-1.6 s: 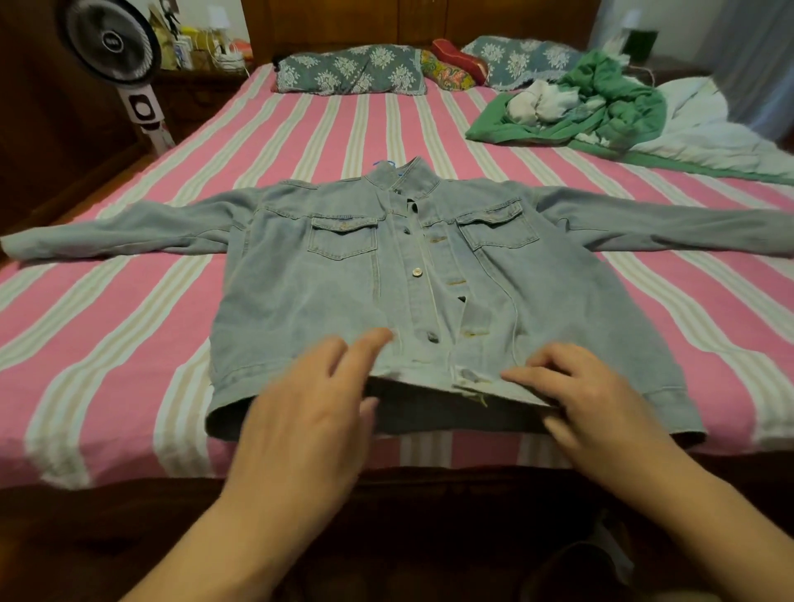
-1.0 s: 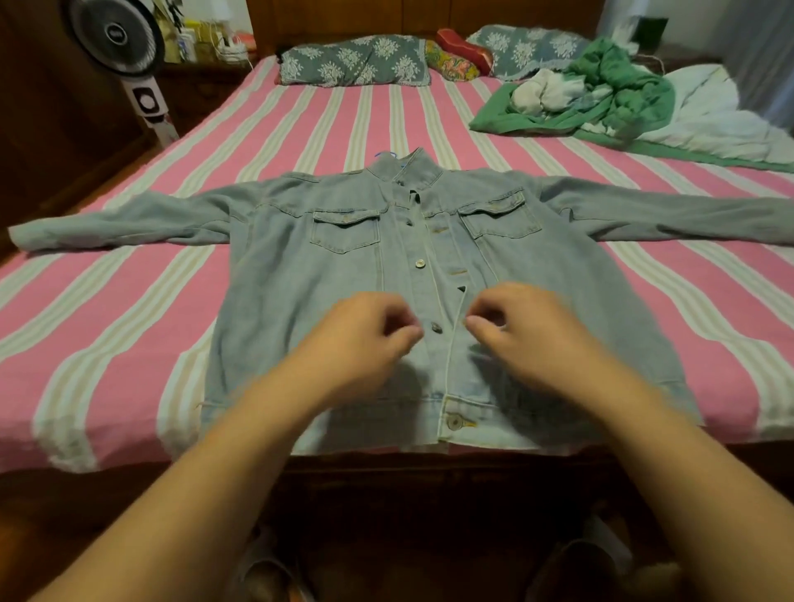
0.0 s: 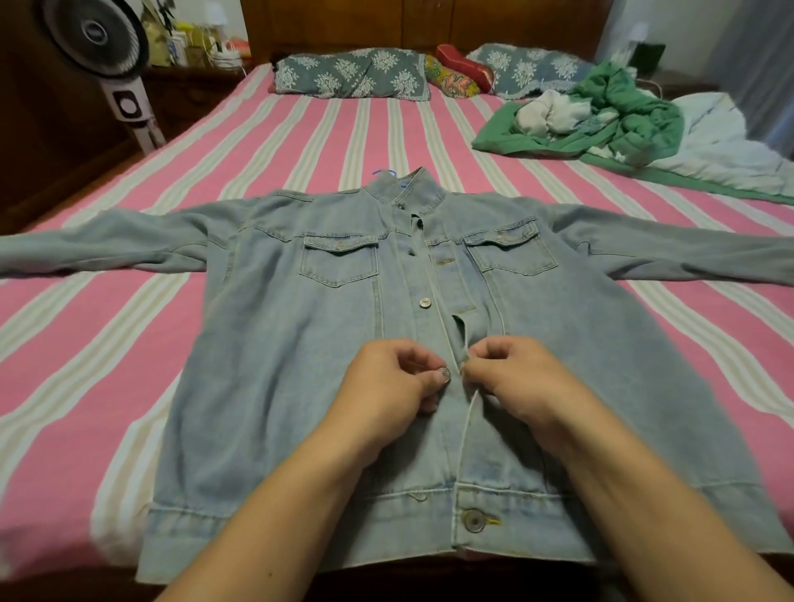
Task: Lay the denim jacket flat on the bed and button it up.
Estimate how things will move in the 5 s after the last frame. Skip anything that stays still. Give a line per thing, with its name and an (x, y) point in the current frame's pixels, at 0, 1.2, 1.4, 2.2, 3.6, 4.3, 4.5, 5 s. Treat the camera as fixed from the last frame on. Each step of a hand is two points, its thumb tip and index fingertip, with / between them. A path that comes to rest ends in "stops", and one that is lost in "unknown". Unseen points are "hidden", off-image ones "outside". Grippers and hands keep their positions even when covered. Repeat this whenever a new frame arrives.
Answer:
left hand: (440, 378)/(442, 375) (451, 379)/(443, 378) (441, 379)/(441, 375) (425, 395)/(427, 397) (435, 350)/(436, 363) (432, 383)/(405, 356) (432, 386)/(409, 360) (384, 291)/(395, 281)
right hand: (459, 374)/(465, 376) (444, 382)/(444, 382) (458, 388)/(452, 389) (421, 391)/(450, 399) (468, 383)/(446, 372) (453, 375)/(434, 368) (455, 371)/(451, 361) (444, 266)/(467, 288)

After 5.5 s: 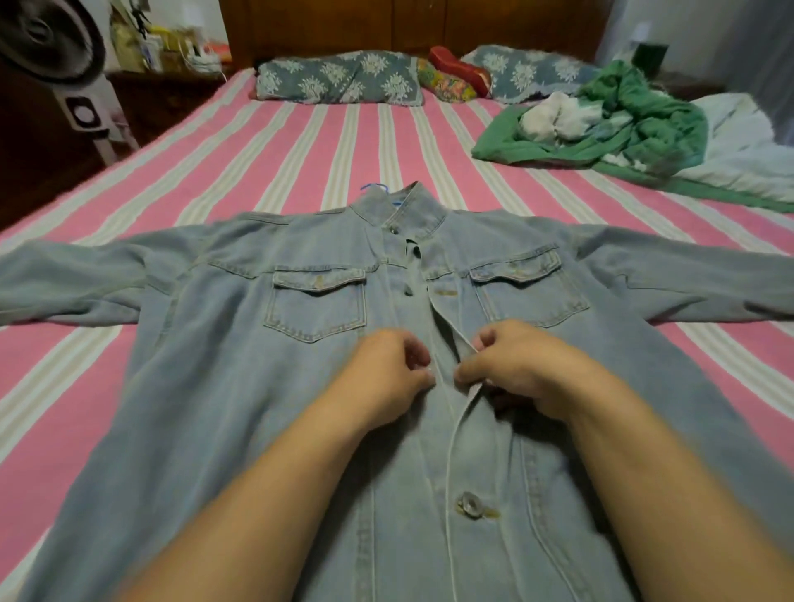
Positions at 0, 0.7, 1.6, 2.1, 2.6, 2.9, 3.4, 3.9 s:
light blue denim jacket: (440, 391) (434, 388) (411, 387) (428, 386) (427, 387) (438, 384) (429, 384) (429, 381)
left hand: (432, 373)/(429, 365) (416, 367)/(420, 363) (420, 349)/(411, 354) (418, 361)/(424, 356) (417, 362)/(417, 357) (402, 339)/(391, 341) (389, 263)/(395, 260) (408, 296)/(400, 294)
right hand: (454, 383)/(471, 368) (427, 369)/(435, 359) (418, 363)/(432, 368) (431, 360)/(438, 361) (433, 363)/(440, 367) (480, 361)/(466, 348) (410, 298)/(434, 295) (432, 306)/(441, 300)

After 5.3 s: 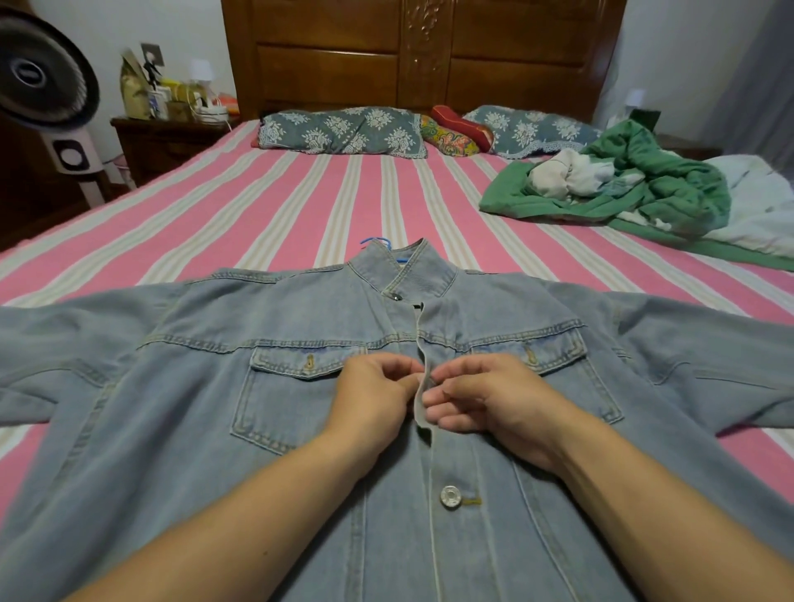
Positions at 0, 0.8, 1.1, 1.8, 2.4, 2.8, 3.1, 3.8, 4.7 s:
light blue denim jacket: (444, 511) (445, 513) (445, 514) (446, 513) (453, 505) (440, 500) (435, 438) stops
left hand: (422, 377)/(428, 381) (416, 375)/(409, 367) (419, 385)/(416, 370) (405, 376)/(407, 369) (413, 367)/(411, 363) (415, 372)/(408, 381) (404, 297)/(386, 280) (415, 303)/(408, 299) (406, 303)/(408, 297)
right hand: (442, 389)/(433, 380) (426, 387)/(428, 382) (428, 391)/(430, 384) (430, 384)/(436, 390) (422, 315)/(427, 309) (447, 293)/(454, 298) (489, 272)/(468, 274) (419, 295)/(417, 295) (413, 307)/(410, 301)

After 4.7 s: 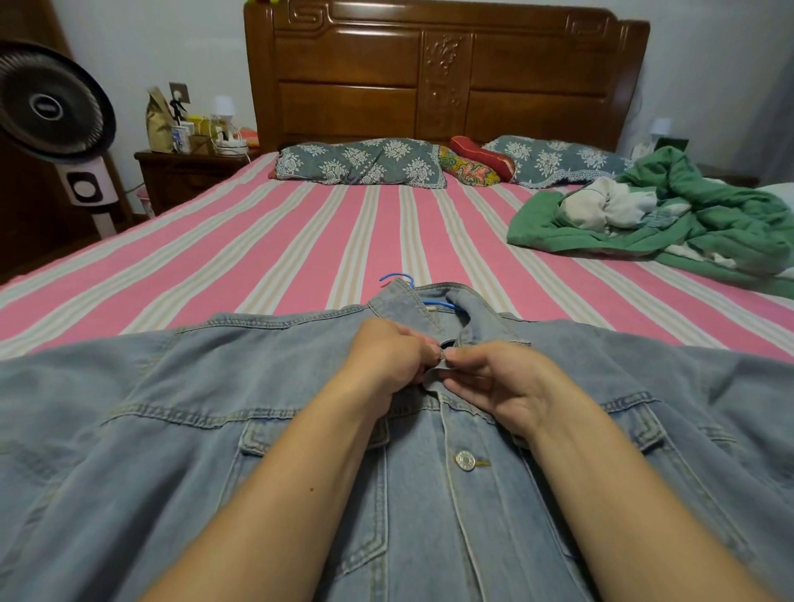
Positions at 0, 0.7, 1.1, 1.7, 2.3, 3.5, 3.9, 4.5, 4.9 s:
light blue denim jacket: (474, 561) (473, 562) (473, 567) (474, 570) (471, 566) (449, 545) (453, 552) (453, 552) outside
left hand: (435, 358)/(438, 352) (425, 369)/(435, 368) (427, 365)/(425, 357) (432, 374)/(421, 347) (428, 362)/(436, 357) (402, 333)/(405, 327) (402, 247)/(370, 222) (282, 461)/(277, 400) (294, 465)/(303, 383)
right hand: (443, 364)/(440, 356) (465, 361)/(435, 352) (429, 367)/(440, 355) (439, 347)/(449, 351) (467, 347)/(467, 343) (499, 344)/(497, 315) (465, 305)/(488, 277) (382, 355)/(393, 305) (331, 413)/(329, 400)

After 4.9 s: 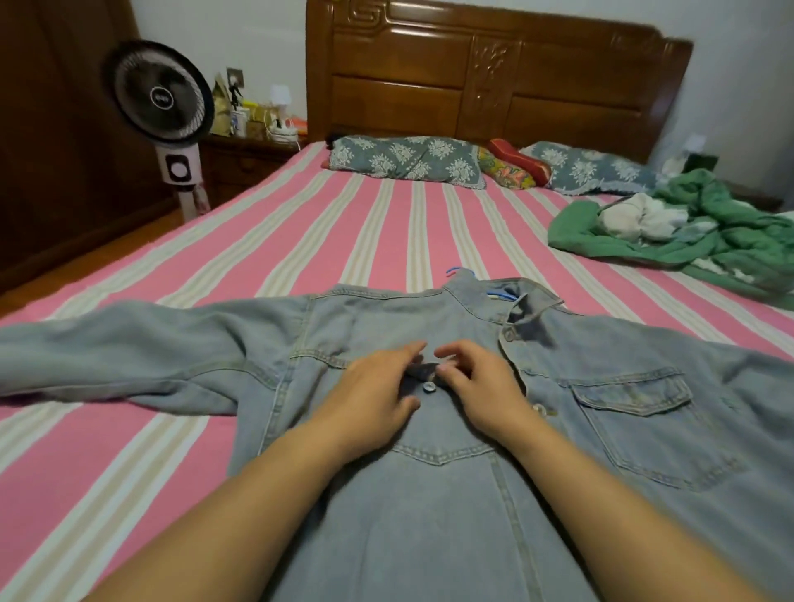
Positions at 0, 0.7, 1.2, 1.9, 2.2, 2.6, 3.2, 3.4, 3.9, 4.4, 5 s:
light blue denim jacket: (552, 521) (525, 520) (528, 521) (568, 534) (574, 538) (568, 533) (549, 523) (548, 523) (562, 522) (560, 542) (523, 533)
left hand: (418, 396)/(422, 340) (427, 372)/(428, 373) (421, 370)/(430, 372) (438, 394)/(435, 387) (443, 391)/(433, 391) (433, 381)/(427, 388) (430, 371)/(431, 370) (431, 372)/(429, 374) (425, 391)/(433, 384) (467, 399)/(444, 397) (618, 373)/(613, 388)
right hand: (440, 365)/(436, 356) (432, 379)/(435, 383) (437, 368)/(440, 374) (455, 404)/(441, 388) (446, 403)/(435, 385) (436, 394)/(421, 375) (442, 383)/(457, 387) (441, 381)/(457, 389) (449, 393)/(427, 393) (518, 355)/(485, 347) (662, 405)/(673, 399)

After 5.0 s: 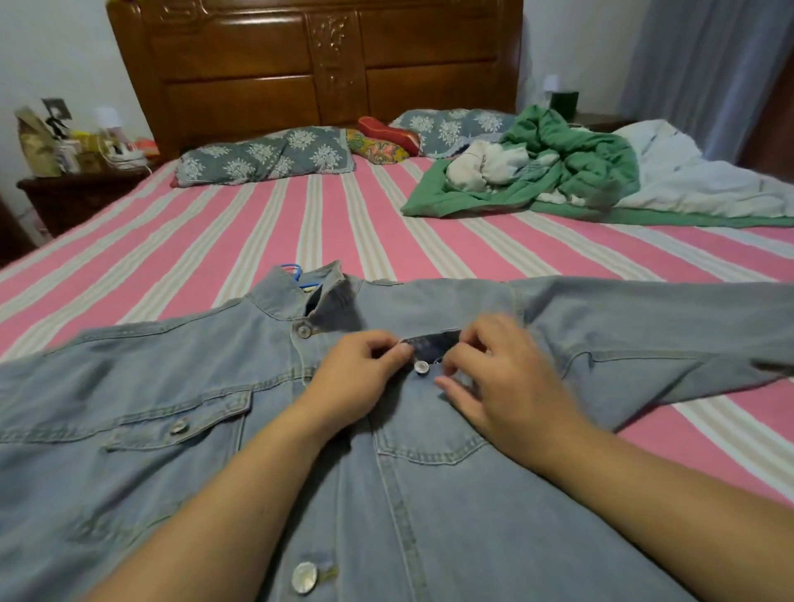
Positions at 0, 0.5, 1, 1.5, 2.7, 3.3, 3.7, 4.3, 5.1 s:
light blue denim jacket: (310, 573) (326, 560) (327, 570) (329, 569) (329, 566) (333, 570) stops
left hand: (408, 346)/(406, 365) (412, 355)/(409, 367) (405, 346)/(406, 360) (403, 346)/(405, 363) (437, 394)/(417, 366) (413, 383)/(413, 375) (416, 381)/(415, 374) (413, 379)/(413, 367) (427, 379)/(418, 372)
right hand: (442, 373)/(452, 362) (420, 374)/(425, 381) (418, 379)/(416, 376) (420, 377)/(416, 368) (427, 367)/(431, 351) (421, 386)/(432, 352) (411, 381)/(433, 323) (421, 381)/(439, 304) (434, 370)/(438, 359)

